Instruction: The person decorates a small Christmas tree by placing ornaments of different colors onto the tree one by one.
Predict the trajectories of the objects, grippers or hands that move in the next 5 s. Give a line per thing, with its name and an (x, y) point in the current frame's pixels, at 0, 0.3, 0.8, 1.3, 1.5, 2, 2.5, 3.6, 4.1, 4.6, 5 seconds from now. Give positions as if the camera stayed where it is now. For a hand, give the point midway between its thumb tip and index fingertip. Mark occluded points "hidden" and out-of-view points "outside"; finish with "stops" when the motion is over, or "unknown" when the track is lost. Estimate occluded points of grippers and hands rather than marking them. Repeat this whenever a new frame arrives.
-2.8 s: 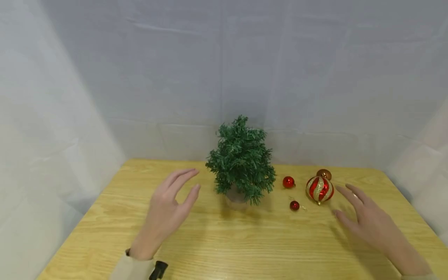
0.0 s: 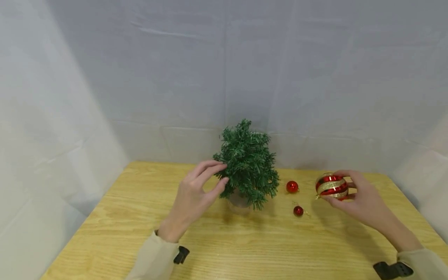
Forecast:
small green Christmas tree: (245, 166) (243, 166) (240, 166) (237, 165) (237, 164) (236, 164) (232, 161) stops
large red and gold striped ornament: (332, 187) (332, 191) (327, 195) (318, 198) (315, 196) (305, 195) (290, 191) (271, 186) (270, 192) (268, 203) (264, 211)
left hand: (222, 173) (222, 173) (222, 172) (222, 172) (222, 172) (222, 171) (221, 172) (234, 192) (228, 192) (231, 195) (232, 196)
right hand: (321, 185) (323, 188) (321, 194) (314, 198) (312, 198) (303, 196) (288, 192) (268, 187) (264, 189) (255, 197) (246, 204)

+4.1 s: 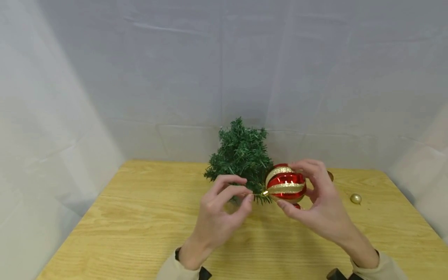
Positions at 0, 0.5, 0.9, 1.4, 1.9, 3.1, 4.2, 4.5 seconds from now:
large red and gold striped ornament: (286, 184) (286, 194) (284, 203) (284, 201) (282, 201) (270, 216) (254, 209) (256, 201)
left hand: (244, 194) (248, 196) (249, 198) (248, 198) (247, 199) (254, 198) (244, 185) (237, 179)
right hand: (277, 182) (268, 192) (262, 202) (256, 198) (257, 198) (264, 198) (259, 186) (254, 178)

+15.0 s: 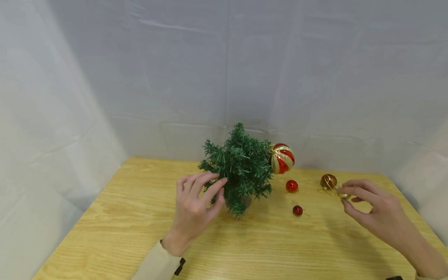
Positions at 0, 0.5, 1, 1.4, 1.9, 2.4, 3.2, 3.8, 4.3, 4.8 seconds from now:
small gold ball ornament: (344, 194) (340, 197) (334, 198) (325, 202) (315, 204) (302, 208) (287, 213) (282, 214) (282, 215) (291, 219)
left hand: (218, 183) (217, 181) (218, 181) (218, 182) (217, 182) (227, 189) (244, 200) (251, 203) (248, 203) (248, 206)
right hand: (330, 198) (327, 200) (323, 204) (315, 208) (306, 211) (295, 217) (281, 224) (276, 225) (274, 225) (266, 216)

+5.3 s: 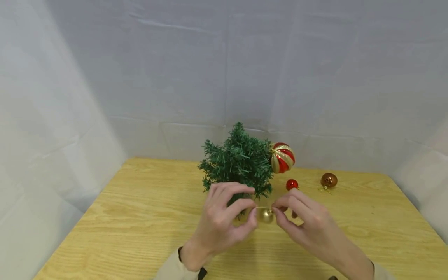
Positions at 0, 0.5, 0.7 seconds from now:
small gold ball ornament: (267, 215) (274, 207) (265, 196)
left hand: (248, 205) (248, 191) (247, 182)
right hand: (266, 210) (270, 193) (267, 185)

